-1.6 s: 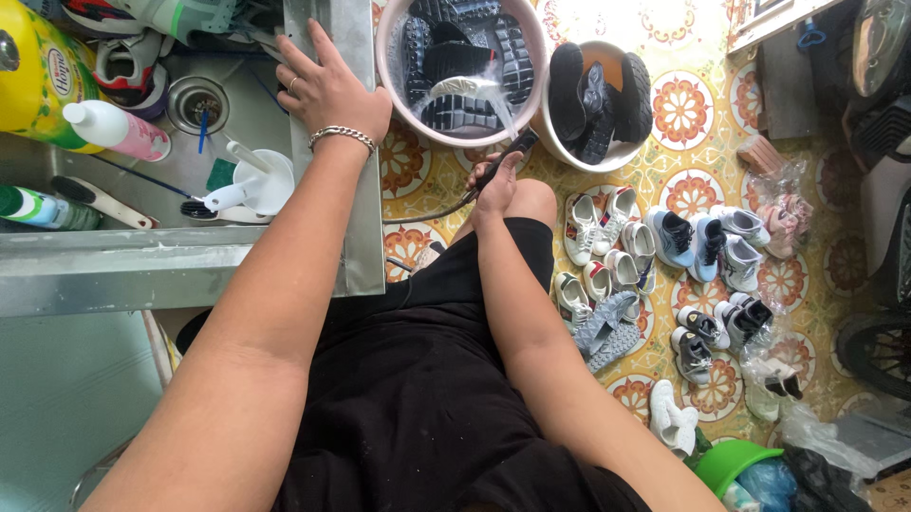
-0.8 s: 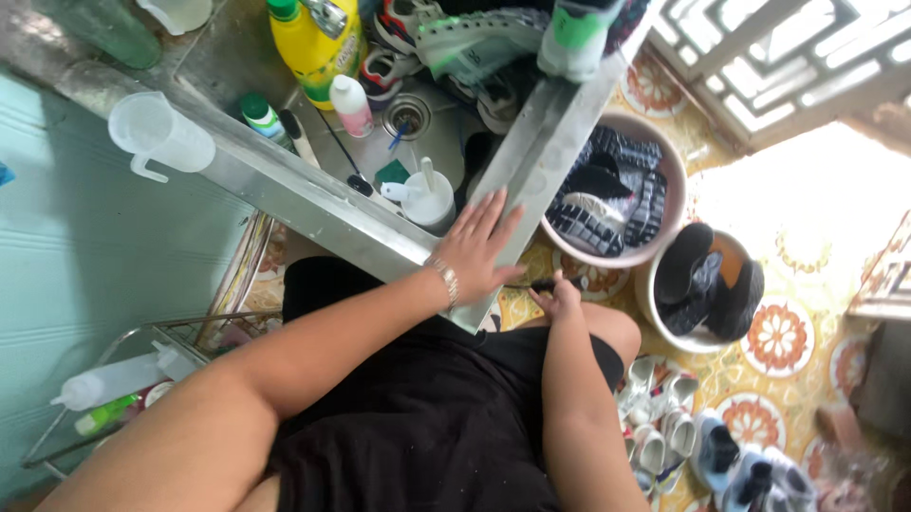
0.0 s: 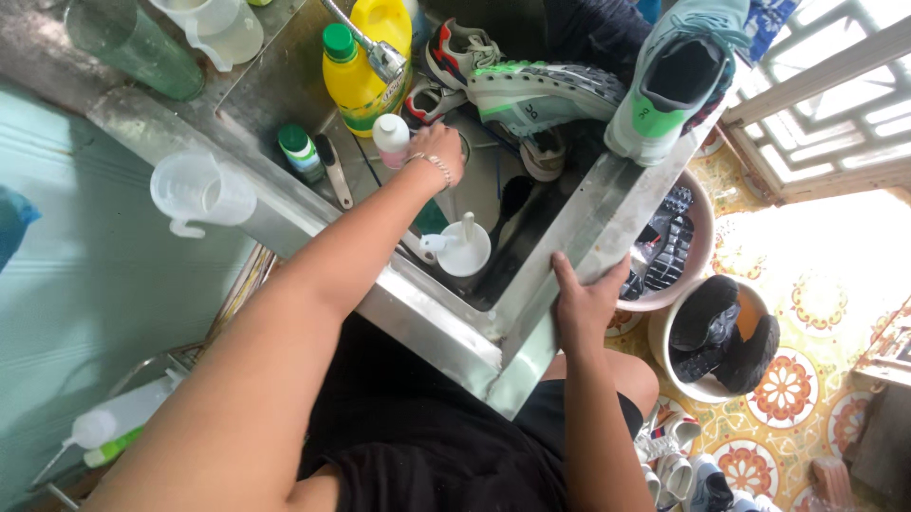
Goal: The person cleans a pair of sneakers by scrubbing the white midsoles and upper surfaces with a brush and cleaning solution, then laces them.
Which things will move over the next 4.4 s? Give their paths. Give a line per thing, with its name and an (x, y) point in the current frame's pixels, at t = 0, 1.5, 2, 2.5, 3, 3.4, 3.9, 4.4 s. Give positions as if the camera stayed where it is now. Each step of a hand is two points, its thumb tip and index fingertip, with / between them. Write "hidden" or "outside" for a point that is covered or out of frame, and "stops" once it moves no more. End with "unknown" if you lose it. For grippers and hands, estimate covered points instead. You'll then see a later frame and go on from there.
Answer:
gray sneaker with black, red and purple trim: (433, 101) (361, 213) (369, 213) (433, 264) (449, 288) (460, 290) stops
white scrub brush with blue bristles: (467, 232) hidden (481, 230) (541, 245) (492, 303) (487, 305) (488, 311) (506, 295)
left hand: (459, 163)/(450, 141) (302, 206)/(319, 221) (281, 213)/(323, 209) (428, 313)/(393, 293) (452, 350)/(435, 312) (465, 364)/(408, 327) (467, 364)/(417, 330) (467, 363)/(415, 329)
right hand: (557, 257)/(621, 240) (456, 243)/(456, 243) (519, 254)/(506, 227) (534, 298)/(547, 253) (503, 335)/(497, 289) (507, 328)/(495, 297) (516, 332)/(503, 307) (525, 318)/(520, 287)

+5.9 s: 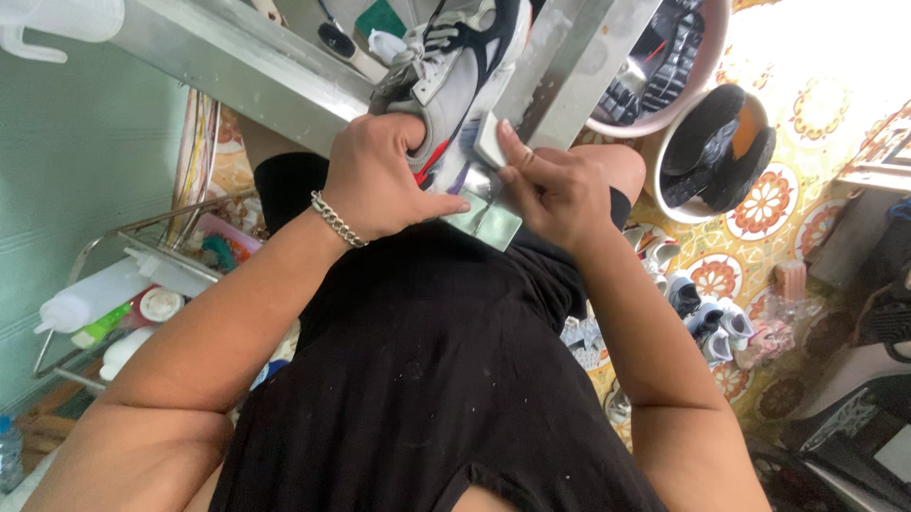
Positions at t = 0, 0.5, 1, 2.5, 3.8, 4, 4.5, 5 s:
gray sneaker with black, red and purple trim: (453, 88) (449, 91) (455, 89) (425, 166) stops
white scrub brush with blue bristles: (492, 145) (494, 138) (493, 130) (496, 168) (525, 91) (516, 106) (497, 160) (517, 142)
left hand: (463, 208)/(397, 176) (463, 213)/(399, 177) (461, 210)/(397, 175) (414, 233)/(354, 228) (397, 234)/(344, 234) (392, 227)/(330, 226) (397, 218)/(326, 221) (394, 227)/(324, 220)
right hand: (501, 183)/(490, 145) (506, 184)/(492, 136) (496, 173)/(493, 132) (525, 172)/(511, 142) (533, 121)/(541, 118) (531, 151)/(524, 130) (515, 180)/(508, 138) (545, 150)/(530, 113)

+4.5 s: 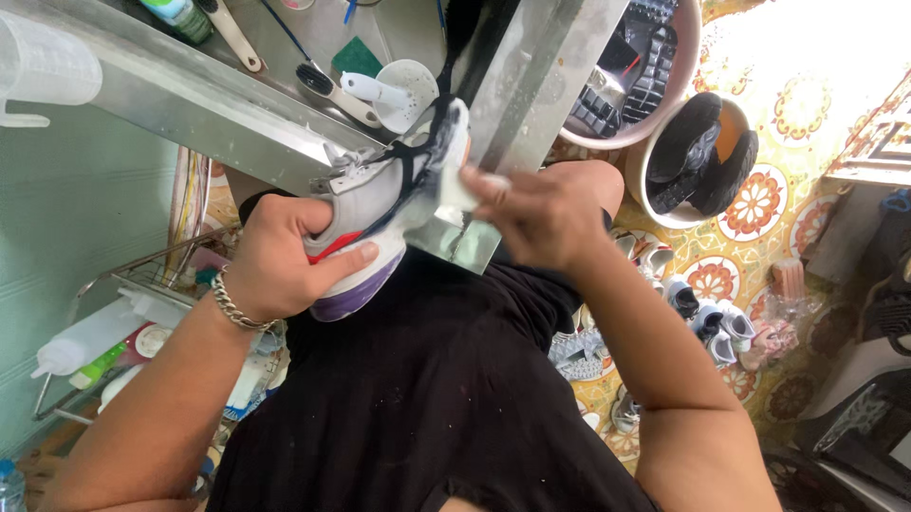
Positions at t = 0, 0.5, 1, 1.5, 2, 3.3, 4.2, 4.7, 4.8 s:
gray sneaker with black, red and purple trim: (389, 198) (388, 202) (395, 201) (402, 193) (406, 186) (403, 146) (410, 132) stops
white scrub brush with blue bristles: (464, 188) (482, 169) (471, 175) (487, 164) (487, 166) (469, 205) (463, 207) (470, 187) (444, 230)
left hand: (370, 252)/(301, 261) (368, 260)/(299, 260) (388, 253)/(332, 260) (399, 250)/(354, 257) (409, 242)/(358, 254) (424, 280)/(397, 190) (433, 263)/(404, 197) (427, 270)/(401, 208) (427, 271)/(404, 206)
right hand: (484, 205)/(472, 166) (511, 174)/(490, 142) (489, 183)/(474, 146) (495, 193)/(483, 157) (488, 198)/(477, 156) (495, 230)/(482, 192) (482, 234)/(466, 196) (484, 220)/(465, 191) (480, 226)/(457, 201)

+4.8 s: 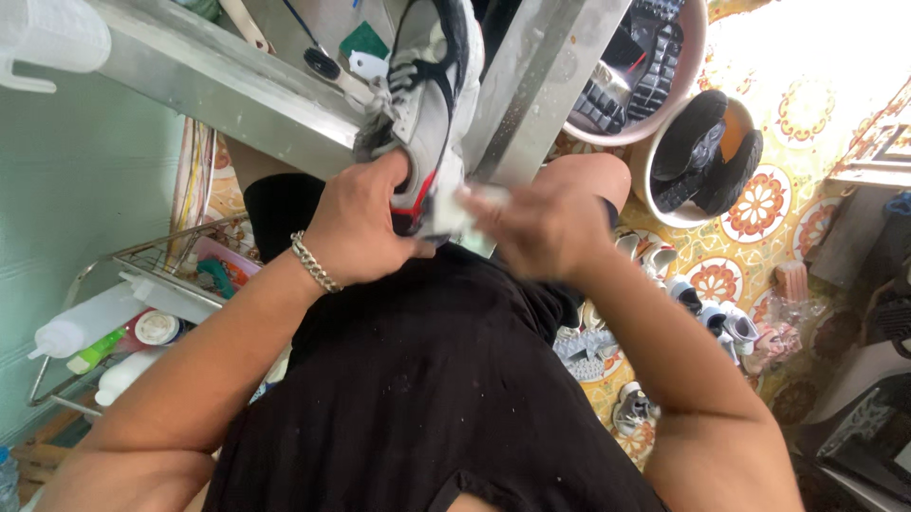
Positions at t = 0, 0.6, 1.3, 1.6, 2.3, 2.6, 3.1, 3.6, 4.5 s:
gray sneaker with black, red and purple trim: (426, 111) (419, 111) (309, 77) (308, 69) (389, 76) (394, 84) (394, 105) (435, 146) (428, 124)
white scrub brush with blue bristles: (453, 212) (446, 207) hidden hidden (491, 147) (489, 170) (526, 143) (548, 123) (508, 102)
left hand: (433, 254)/(413, 187) (424, 247)/(395, 192) (355, 216)/(303, 163) (347, 215)/(305, 160) (463, 187)/(429, 98) (480, 169)/(438, 92) (441, 176)/(452, 145) (503, 102)/(464, 84) (495, 63)/(471, 70)
right hand: (488, 210)/(466, 182) (473, 221)/(450, 186) (431, 95)/(431, 94) (428, 90)/(428, 87) (505, 181)/(501, 130) (509, 194)/(509, 150) (538, 173)/(546, 129) (552, 152)/(566, 107) (517, 141)/(523, 93)

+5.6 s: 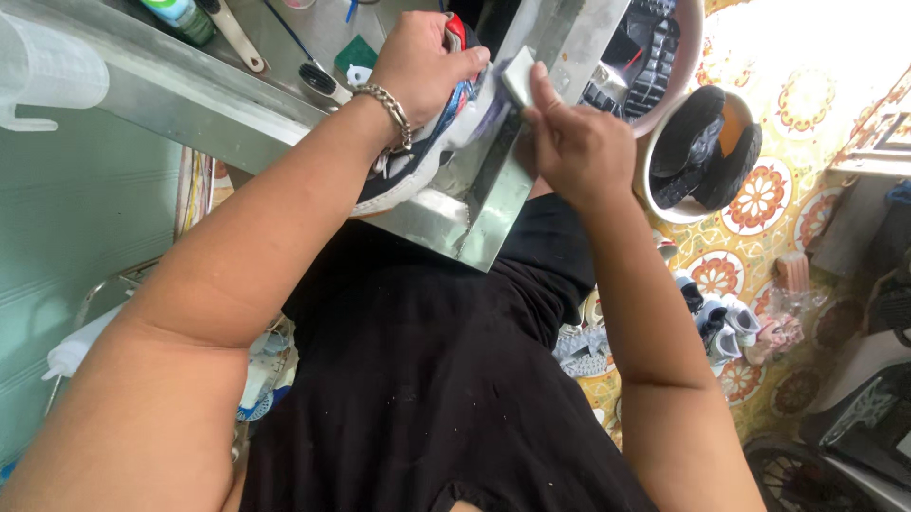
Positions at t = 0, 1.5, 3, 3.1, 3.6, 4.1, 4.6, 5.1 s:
gray sneaker with black, red and purple trim: (431, 135) (419, 93) (427, 98) (429, 93) (425, 118) stops
white scrub brush with blue bristles: (520, 82) (397, 190) (443, 147) (434, 155) (453, 123) (444, 139) (449, 135) (483, 104)
left hand: (484, 56)/(465, 71) (457, 1)/(443, 3) outside/(419, 4) outside/(419, 1) (473, 26)/(448, 28) (480, 36)/(458, 38) (481, 40)/(457, 45) (483, 40)/(461, 48)
right hand: (523, 122)/(521, 79) (435, 198)/(417, 159) (456, 173)/(448, 133) (446, 189)/(430, 153) (461, 159)/(452, 116) (473, 159)/(460, 138) (488, 158)/(477, 118) (496, 144)/(493, 102)

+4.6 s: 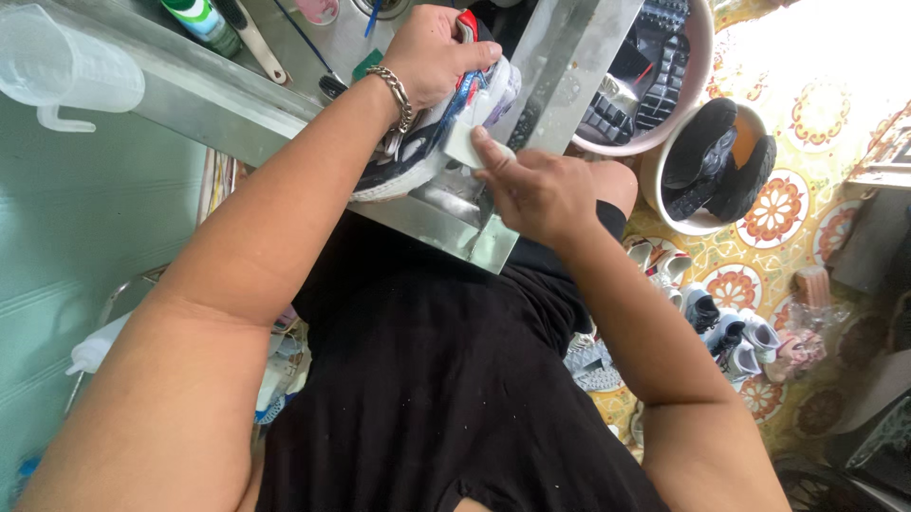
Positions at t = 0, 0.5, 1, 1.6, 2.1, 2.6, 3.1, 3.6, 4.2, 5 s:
gray sneaker with black, red and purple trim: (437, 128) (439, 123) (443, 126) (438, 118) (278, 54) (197, 84) (350, 77) (384, 74) stops
white scrub brush with blue bristles: (467, 139) (501, 110) (536, 87) (563, 74) (471, 92) (411, 103) (435, 33) (395, 73) (386, 68) (394, 96)
left hand: (500, 49)/(476, 54) (501, 49)/(480, 57) (500, 51)/(483, 57) (488, 26)/(472, 36) (245, 58)/(227, 3) (171, 86)/outside outside outside outside outside
right hand: (505, 163)/(495, 123) (512, 149)/(510, 108) (538, 120)/(539, 76) (564, 108)/(572, 63) (448, 105)/(448, 105) (437, 109)/(441, 106) (449, 95)/(468, 15) (434, 112)/(428, 46) (440, 90)/(416, 26) (451, 100)/(417, 48)

